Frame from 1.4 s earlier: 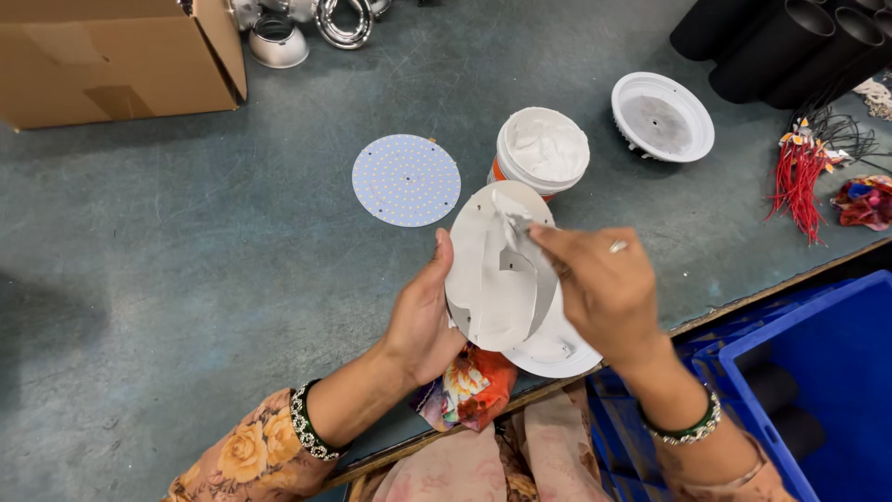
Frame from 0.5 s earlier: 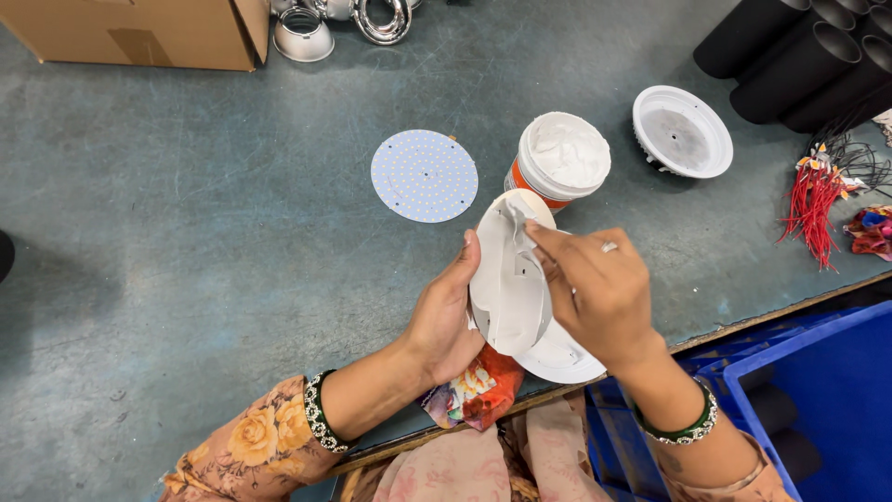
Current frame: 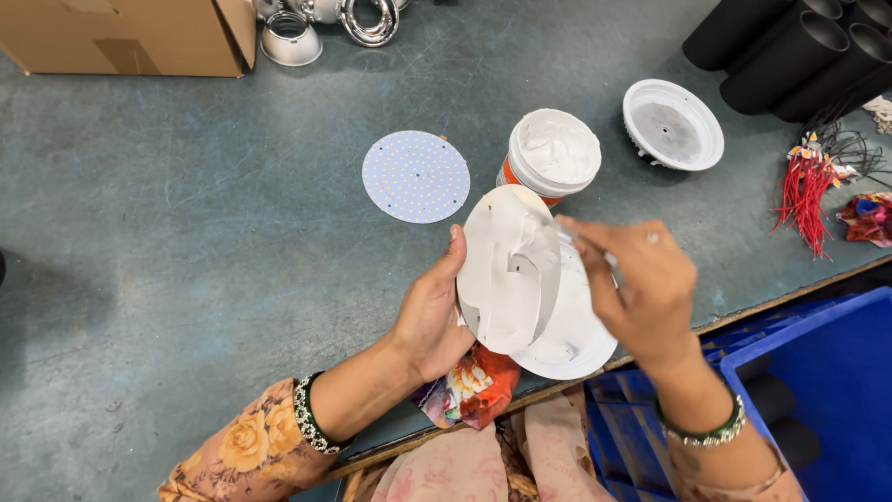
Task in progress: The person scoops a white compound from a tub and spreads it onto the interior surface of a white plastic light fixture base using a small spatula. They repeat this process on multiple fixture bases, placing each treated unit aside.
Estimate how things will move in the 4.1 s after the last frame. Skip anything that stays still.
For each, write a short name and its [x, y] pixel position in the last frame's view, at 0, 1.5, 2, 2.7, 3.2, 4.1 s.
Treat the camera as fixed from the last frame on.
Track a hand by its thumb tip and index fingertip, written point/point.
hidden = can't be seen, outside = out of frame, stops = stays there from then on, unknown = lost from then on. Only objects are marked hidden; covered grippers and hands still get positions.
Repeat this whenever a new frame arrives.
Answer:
small metal spatula: [564, 231] [555, 221] [560, 227] [555, 229] [523, 248] [538, 247]
left hand: [455, 229]/[518, 227] [456, 226]/[522, 229] [459, 225]/[519, 227] [453, 224]/[506, 211] [443, 219]/[497, 207] [438, 216]/[494, 206]
right hand: [581, 242]/[569, 223] [576, 238]/[563, 220] [567, 236]/[562, 220] [564, 243]/[557, 224] [548, 267]/[529, 261] [578, 256]/[555, 257]

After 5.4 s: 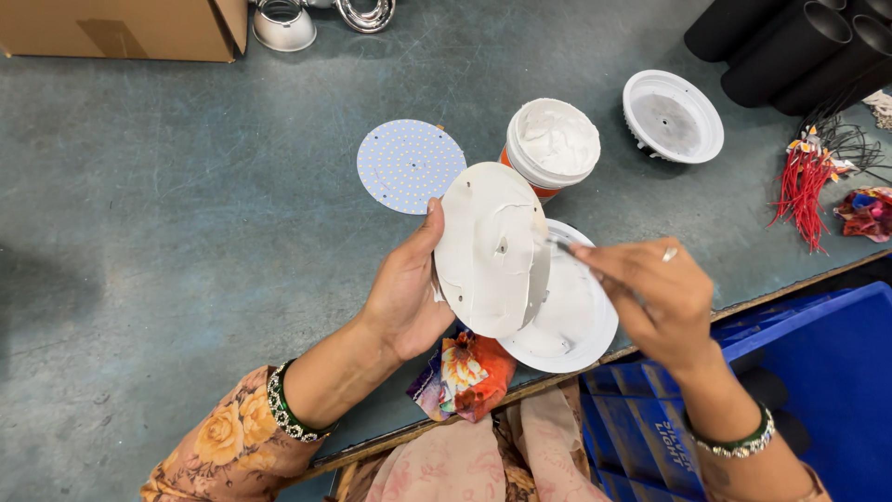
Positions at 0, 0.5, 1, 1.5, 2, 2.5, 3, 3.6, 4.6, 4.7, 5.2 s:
round LED circuit board: [492, 250] [490, 253] [482, 252] [468, 246] [460, 239] [471, 235] [464, 232] [469, 231] [461, 227] [459, 226] [472, 231]
small metal spatula: [564, 245] [543, 236] [533, 260] [525, 278] [508, 282] [531, 235] [519, 282] [530, 243] [531, 281] [525, 283] [550, 266]
left hand: [433, 204]/[494, 199] [434, 206]/[491, 201] [428, 206]/[479, 194] [422, 207]/[459, 180] [418, 207]/[439, 171] [417, 201]/[451, 166] [410, 196]/[446, 166] [410, 198]/[450, 167] [403, 199]/[440, 166] [401, 198]/[438, 165] [417, 204]/[450, 172]
right hand: [604, 272]/[581, 248] [570, 261]/[554, 243] [557, 283]/[541, 265] [541, 295]/[528, 274] [528, 305]/[514, 281] [555, 253]/[542, 237] [552, 301]/[525, 282] [565, 259]/[542, 247] [561, 302]/[544, 289] [556, 309]/[539, 295] [576, 284]/[567, 270]

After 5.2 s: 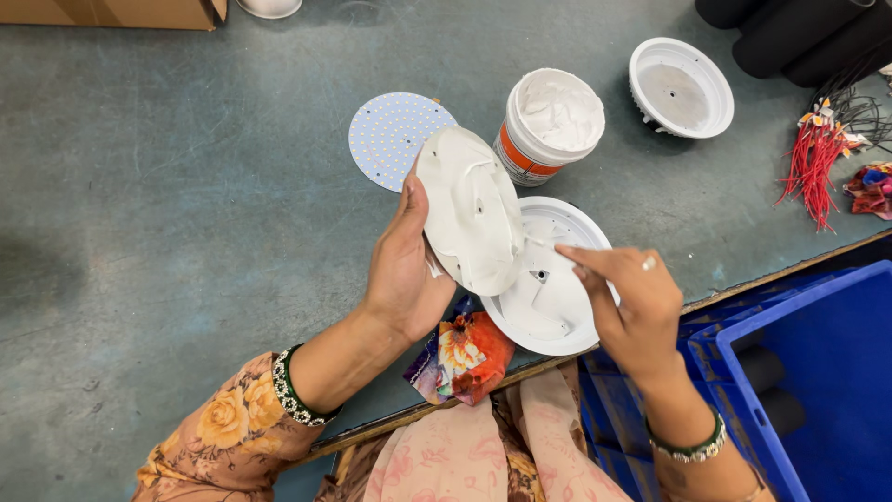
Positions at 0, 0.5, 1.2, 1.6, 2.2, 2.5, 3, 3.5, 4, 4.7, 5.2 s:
round LED circuit board: [470, 211] [472, 209] [476, 205] [473, 201] [503, 236] [502, 237] [497, 232] [501, 236] [503, 238] [499, 236] [505, 241]
small metal spatula: [552, 247] [536, 289] [552, 267] [549, 275] [562, 191] [532, 213] [526, 229] [582, 220] [567, 222] [547, 238] [582, 197]
left hand: [411, 182]/[446, 148] [414, 181]/[447, 139] [418, 181]/[450, 135] [412, 179]/[446, 132] [453, 207]/[492, 172] [454, 206]/[493, 171] [447, 200]/[486, 166] [456, 209]/[487, 168] [460, 212]/[493, 173] [459, 210]/[493, 170] [463, 214]/[499, 176]
right hand: [579, 265]/[569, 251] [568, 303]/[555, 289] [569, 275]/[561, 260] [574, 284]/[560, 268] [575, 203]/[573, 183] [567, 232]/[549, 217] [555, 250]/[543, 239] [586, 230]/[590, 214] [568, 232]/[569, 214] [555, 251]/[552, 232] [585, 206]/[587, 186]

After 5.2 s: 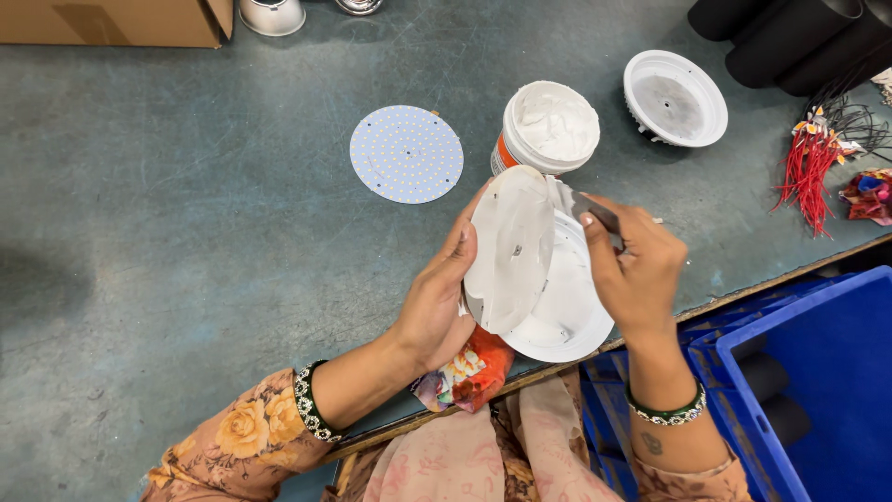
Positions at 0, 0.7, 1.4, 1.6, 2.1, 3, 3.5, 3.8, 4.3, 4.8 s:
round LED circuit board: [509, 250] [496, 244] [500, 272] [496, 245] [526, 286] [531, 288] [538, 280] [536, 283] [531, 292] [486, 274]
small metal spatula: [584, 206] [507, 209] [706, 319] [706, 321] [721, 342] [690, 317] [687, 263] [678, 268] [671, 267] [668, 266]
white round fixture base: [552, 286] [552, 286] [552, 286] [552, 286] [552, 286] [547, 293] [548, 286] [545, 288] [540, 297] [491, 277]
left hand: [468, 224]/[503, 186] [461, 219]/[490, 178] [463, 225]/[506, 228] [481, 198]/[510, 197] [564, 356]/[591, 331] [526, 268]/[518, 238] [500, 274]/[475, 254] [495, 274]/[477, 254] [494, 270]/[478, 254] [455, 250]/[465, 237]
right hand: [587, 215]/[589, 196] [525, 238]/[518, 217] [716, 333]/[714, 325] [715, 334]/[713, 326] [732, 353]/[730, 345] [708, 331]/[705, 322] [706, 257]/[700, 249] [704, 260]/[701, 253] [686, 279]/[682, 272] [683, 273]/[677, 266]

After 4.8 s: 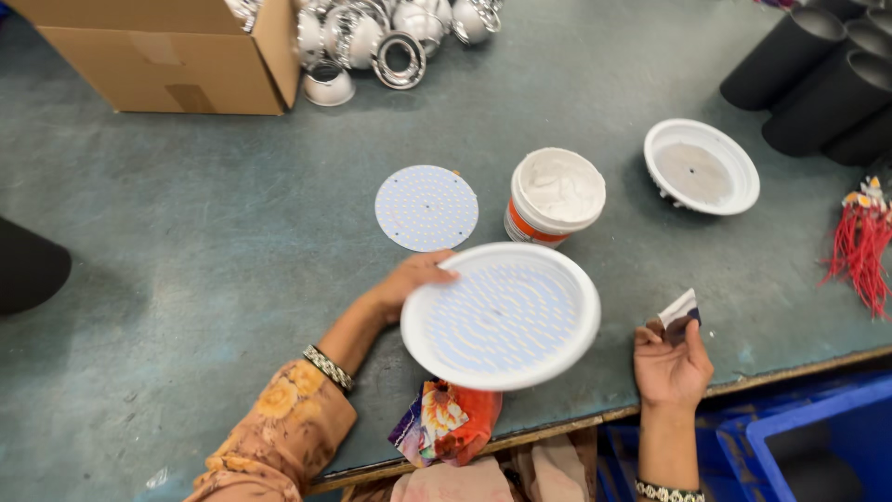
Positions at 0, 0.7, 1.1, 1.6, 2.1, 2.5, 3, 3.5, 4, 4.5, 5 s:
round LED circuit board: [499, 314] [473, 125] [499, 97] [486, 98] stops
small metal spatula: [680, 315] [674, 311] [667, 313] [708, 341] [732, 332] [734, 355] [741, 346] [741, 340] [730, 337] [719, 334] [698, 330]
white round fixture base: [500, 315] [474, 124] [501, 96] [486, 98] stops
white round fixture base: [700, 167] [700, 167] [700, 167] [700, 167] [705, 174] [704, 244] [570, 326] [551, 314] [551, 314] [551, 314] [560, 308]
orange floral cloth: [446, 423] [446, 423] [446, 423] [446, 423] [446, 423] [446, 423] [446, 423] [438, 370] [424, 369] [384, 314] [384, 314]
left hand: [455, 280]/[468, 270] [429, 120]/[413, 118] [467, 95]/[443, 96] [685, 310]/[694, 286] [682, 230]/[694, 201] [664, 295]/[700, 287] [507, 410]/[525, 331] [447, 351]/[475, 344] [451, 319]/[429, 354] [451, 311]/[450, 280] [509, 279]/[504, 255]
right hand: [696, 324]/[690, 316] [696, 310]/[689, 302] [688, 311]/[681, 306] [722, 347]/[713, 340] [756, 341]/[756, 335] [764, 354]/[754, 350] [750, 353]/[741, 351] [741, 342]/[731, 345] [725, 314]/[737, 317] [726, 329]/[718, 332] [712, 337]/[706, 331]

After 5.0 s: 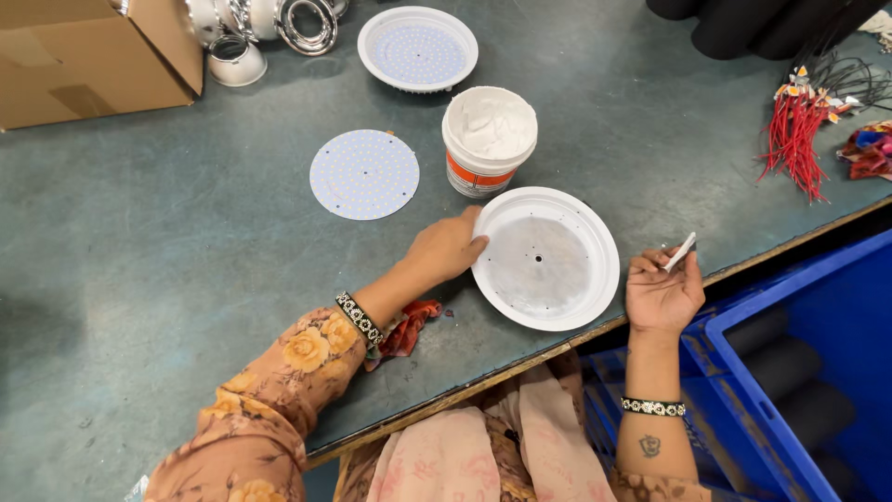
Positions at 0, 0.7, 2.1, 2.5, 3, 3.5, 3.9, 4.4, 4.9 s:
small metal spatula: [680, 252] [686, 252] [527, 275] [476, 259] [500, 298] [539, 139] [499, 123] [525, 104] [511, 115]
white round fixture base: [544, 258] [528, 291] [520, 289] [511, 293] [518, 290] [521, 294] stops
left hand: [488, 239]/[478, 216] [438, 310]/[421, 247] [471, 248]/[472, 246] stops
right hand: [695, 256]/[688, 252] [703, 254]/[692, 253] [563, 288]/[542, 278] [510, 269]/[481, 264] [523, 327]/[498, 314] [551, 146]/[540, 133] [512, 127]/[502, 128] [536, 101]/[523, 87] [531, 113]/[515, 102]

